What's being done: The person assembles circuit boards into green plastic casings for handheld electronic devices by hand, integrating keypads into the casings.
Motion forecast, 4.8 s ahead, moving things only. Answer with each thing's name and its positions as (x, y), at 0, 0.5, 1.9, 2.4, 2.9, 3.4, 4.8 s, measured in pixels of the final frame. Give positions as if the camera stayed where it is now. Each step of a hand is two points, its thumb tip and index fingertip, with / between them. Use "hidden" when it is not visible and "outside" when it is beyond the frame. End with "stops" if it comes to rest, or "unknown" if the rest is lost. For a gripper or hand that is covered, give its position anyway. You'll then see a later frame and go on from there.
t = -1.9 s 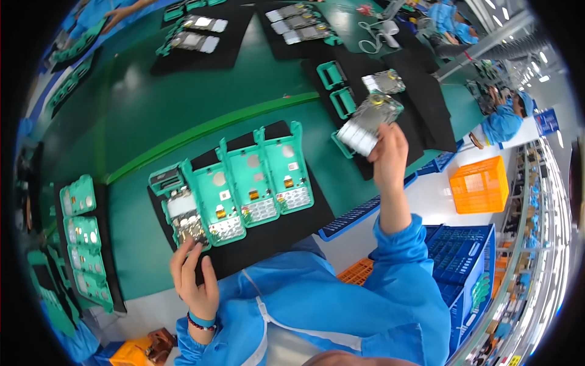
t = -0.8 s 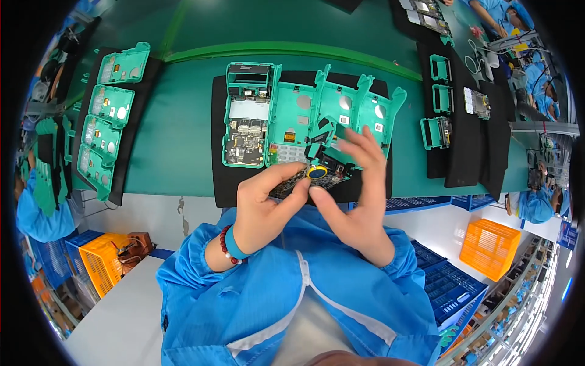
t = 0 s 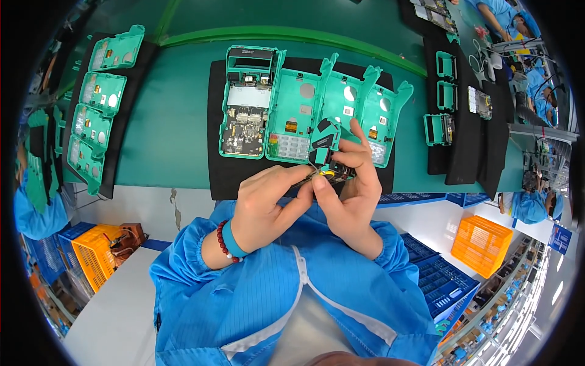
circuit board with green bracket: (319, 168) (313, 171) (312, 126) (293, 123) (291, 117) (293, 113) hidden
green casing with keypad: (296, 112) (296, 112) (288, 111) (293, 128) (290, 120) (292, 116) (264, 160)
left hand: (309, 188)/(310, 169) (306, 188)/(300, 167) (277, 183)/(281, 176) (268, 182)/(287, 162) (287, 177)/(301, 148) (287, 175)/(302, 146) (190, 171)/(227, 149)
right hand: (312, 178)/(330, 157) (309, 182)/(322, 158) (341, 117)/(347, 84) (277, 103)/(308, 75) (273, 79)/(307, 60) (270, 79)/(308, 59) (267, 186)/(319, 129)

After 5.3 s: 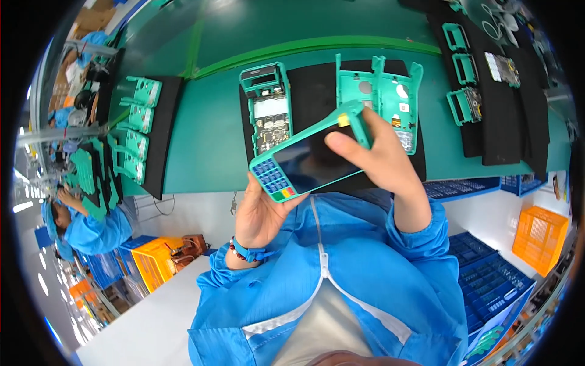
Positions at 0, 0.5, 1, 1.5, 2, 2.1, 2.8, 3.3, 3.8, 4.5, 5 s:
circuit board with green bracket: hidden hidden hidden hidden (322, 166) (324, 164) (310, 105) stops
green casing with keypad: (309, 156) (306, 152) (298, 173) (297, 167) (320, 168) (321, 167) (312, 106) stops
circuit board with green bracket: (502, 70) (502, 70) (502, 70) (502, 70) (502, 70) (502, 70) (502, 70) (499, 72) (364, 125) (329, 160) (355, 177)
left hand: (247, 176)/(272, 155) (245, 169)/(276, 153) (238, 166)/(275, 155) (223, 174)/(253, 162) (306, 222)/(314, 214) (309, 220)/(318, 212) (319, 164)/(326, 141) (317, 163)/(326, 142) (356, 168)/(332, 114) (340, 191)/(322, 138) (334, 193)/(348, 173)
right hand: (327, 141)/(339, 122) (316, 180)/(332, 110) (293, 228)/(311, 114) (311, 204)/(312, 111) (342, 123)/(331, 107) (332, 132)/(327, 119) (431, 123)/(438, 112) (504, 80)/(499, 79) (364, 159)/(372, 155) (352, 171)/(351, 154) (360, 200)/(356, 173)

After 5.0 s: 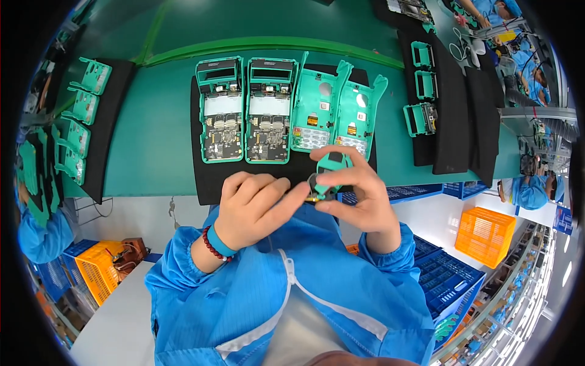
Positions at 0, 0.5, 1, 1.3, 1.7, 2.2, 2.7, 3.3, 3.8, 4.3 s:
circuit board with green bracket: (317, 188) (350, 186) (347, 130) (324, 136) (315, 131) (313, 128) hidden hidden (309, 123) (312, 115)
green casing with keypad: (315, 110) (315, 110) (309, 126) (303, 132) (313, 137) (313, 131) (284, 143) (275, 153) (317, 132) (311, 117)
left hand: (287, 200)/(307, 182) (332, 208)/(349, 177) (290, 190)/(302, 182) (291, 193)/(298, 185) (287, 189)/(307, 173) (302, 186)/(320, 164) (201, 152)/(224, 128) (196, 164)/(229, 150) (277, 191)/(291, 167) (301, 174)/(310, 155)
right hand: (317, 209)/(317, 183) (355, 210)/(368, 163) (363, 140)/(387, 112) (333, 137)/(354, 106) (317, 119)/(336, 98) (325, 99)/(331, 78) (303, 175)/(338, 114) (295, 180)/(328, 126) (379, 164)/(375, 150) (455, 170)/(445, 167)

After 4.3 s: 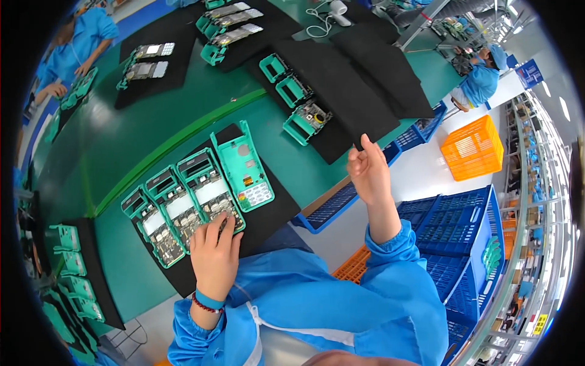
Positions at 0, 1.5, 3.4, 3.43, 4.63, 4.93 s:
circuit board with green bracket: (233, 38) (298, 141) (247, 244) (252, 245) (254, 182) (255, 182)
green casing with keypad: (244, 170) (244, 170) (244, 170) (244, 170) (253, 187) (254, 185)
left hand: (237, 237)/(231, 221) (259, 227)/(268, 208) (265, 264)/(254, 231) (266, 264)/(259, 230) (258, 240)/(268, 216) (269, 238)/(270, 216)
right hand: (368, 138)/(357, 143) (309, 160)/(310, 167) (278, 265)/(257, 224) (281, 261)/(259, 222) (244, 174)/(243, 148) (238, 161)/(237, 138)

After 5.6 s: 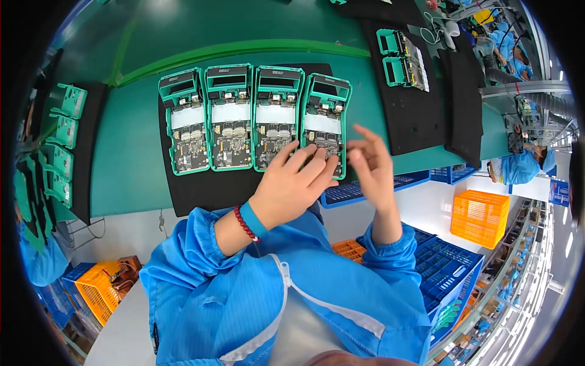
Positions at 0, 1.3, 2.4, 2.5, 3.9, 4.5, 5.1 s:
circuit board with green bracket: (230, 115) (230, 115) (230, 115) (230, 115) (126, 70) (125, 38) (126, 46)
green casing with keypad: (230, 119) (230, 119) (230, 119) (230, 119) (128, 69) (127, 38) (128, 46)
circuit board with green bracket: (275, 116) (275, 116) (275, 116) (275, 116) (144, 41) (139, 15) (138, 21)
green casing with keypad: (275, 120) (275, 120) (275, 120) (275, 120) (144, 40) (141, 15) (139, 20)
circuit board with green bracket: (323, 125) hidden (329, 126) (334, 122) (168, 15) outside outside
green casing with keypad: (323, 128) (266, 166) (329, 129) (333, 125) (167, 14) outside outside
green casing with fitted circuit board: (186, 122) (186, 122) (186, 122) (186, 122) (102, 111) (104, 63) (115, 73)
black foam mat: (252, 165) (252, 165) (252, 165) (252, 165) (160, 85) (149, 43) (155, 44)
left hand: (328, 184)/(335, 160) (193, 186)/(230, 169) (311, 203)/(328, 180) (309, 203)/(326, 178) (113, 123)/(116, 111) (109, 70)/(113, 65) (121, 79)/(124, 76)
right hand: (351, 154)/(355, 129) (270, 185)/(317, 115) (335, 140)/(342, 119) (338, 137)/(346, 116) (228, 30)/(223, 32) (215, 93)/(209, 85) (255, 9)/outside

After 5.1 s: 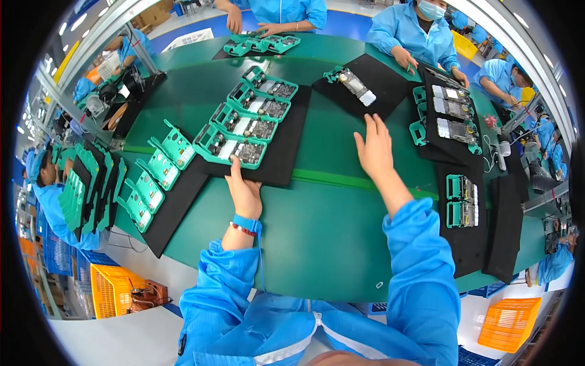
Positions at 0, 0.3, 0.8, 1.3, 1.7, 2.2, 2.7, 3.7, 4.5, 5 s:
circuit board with green bracket: (243, 126) (245, 128) (246, 123) (254, 103) stops
green casing with keypad: (245, 126) (247, 128) (248, 122) (256, 103) stops
circuit board with green bracket: (257, 106) (258, 106) (258, 102) (263, 84) stops
green casing with keypad: (259, 106) (260, 106) (260, 102) (265, 84) stops
circuit board with green bracket: (268, 86) (269, 87) (267, 82) (272, 69) stops
green casing with keypad: (270, 86) (271, 87) (269, 82) (274, 69) stops
green casing with fitted circuit board: (230, 149) (232, 151) (236, 145) (247, 124) stops
black foam mat: (270, 137) (273, 137) (271, 136) (279, 113) stops
black foam mat with one circuit board: (362, 89) (363, 90) (368, 115) (370, 121) stops
black foam mat with four green casings: (165, 185) (165, 185) (165, 185) (165, 185) (165, 182) (166, 181) (242, 240) (290, 236) stops
left hand: (236, 158)/(235, 152) (241, 164)/(236, 159) (249, 160)/(251, 166) (265, 161)/(264, 155) (198, 201)/(191, 196) (200, 195)/(197, 192) (272, 284)/(278, 275) (122, 216)/(120, 220) (107, 225)/(112, 222) (105, 211)/(108, 202)
right hand: (358, 136)/(368, 117) (370, 127)/(373, 112) (396, 163)/(396, 150) (398, 169)/(398, 152) (401, 167)/(401, 151) (403, 183)/(403, 165) (375, 189)/(376, 176) (210, 268)/(186, 241) stops

